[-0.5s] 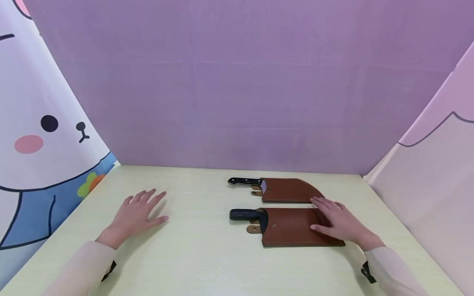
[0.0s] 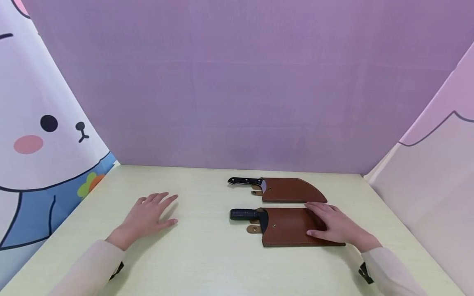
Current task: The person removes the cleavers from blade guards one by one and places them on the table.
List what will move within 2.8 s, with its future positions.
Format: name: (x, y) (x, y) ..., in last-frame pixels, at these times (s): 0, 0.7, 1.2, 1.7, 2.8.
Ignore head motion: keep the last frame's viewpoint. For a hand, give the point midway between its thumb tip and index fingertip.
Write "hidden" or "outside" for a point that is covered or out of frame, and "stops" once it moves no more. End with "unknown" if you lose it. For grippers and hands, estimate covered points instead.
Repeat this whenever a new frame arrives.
left hand: (174, 209) (192, 215) (206, 217) (220, 217) (244, 216)
right hand: (306, 219) (296, 224) (288, 225) (284, 226) unknown

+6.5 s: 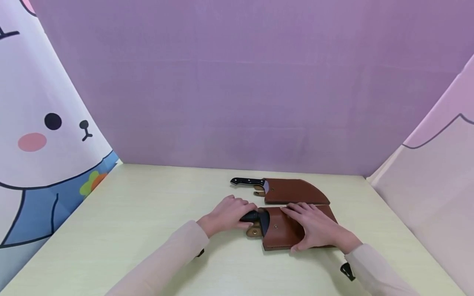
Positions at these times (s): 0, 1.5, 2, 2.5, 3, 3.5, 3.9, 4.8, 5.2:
left hand: (253, 218) (248, 217) (245, 216) (243, 215) (239, 214) (236, 214) (234, 214) (230, 213) (228, 213)

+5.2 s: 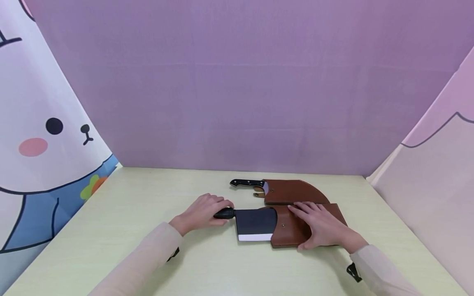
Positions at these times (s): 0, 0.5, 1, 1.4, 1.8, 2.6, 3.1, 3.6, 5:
black rectangular cleaver: (251, 223) (251, 222) (250, 222) (250, 222) (249, 222) (248, 222) (246, 221) (243, 221) (227, 222)
rectangular brown leather blade guard: (304, 227) (305, 227) (306, 227) (307, 227) (308, 227) (310, 226) (313, 227) stops
left hand: (228, 214) (226, 214) (225, 214) (224, 213) (222, 214) (219, 214) (216, 214) (213, 214) (196, 215)

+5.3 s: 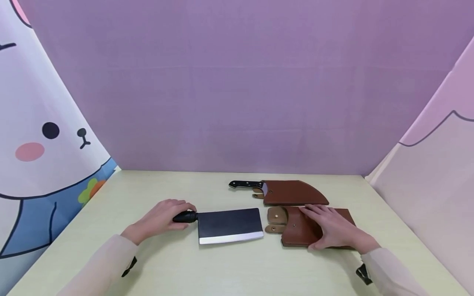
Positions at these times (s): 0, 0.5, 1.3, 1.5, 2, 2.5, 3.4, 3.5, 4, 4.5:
black rectangular cleaver: (221, 225) (212, 226) (204, 228) stops
rectangular brown leather blade guard: (313, 228) (310, 228) (305, 230) stops
left hand: (190, 219) (181, 220) (173, 221) (172, 221) (173, 222) (174, 223) (174, 224) (174, 223) (183, 217) (197, 214)

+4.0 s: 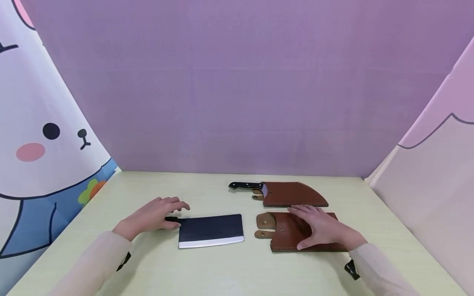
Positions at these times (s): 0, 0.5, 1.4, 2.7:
left hand: (183, 219) (197, 215) (218, 204) (232, 189)
right hand: (291, 228) (291, 219) (289, 203) (284, 194)

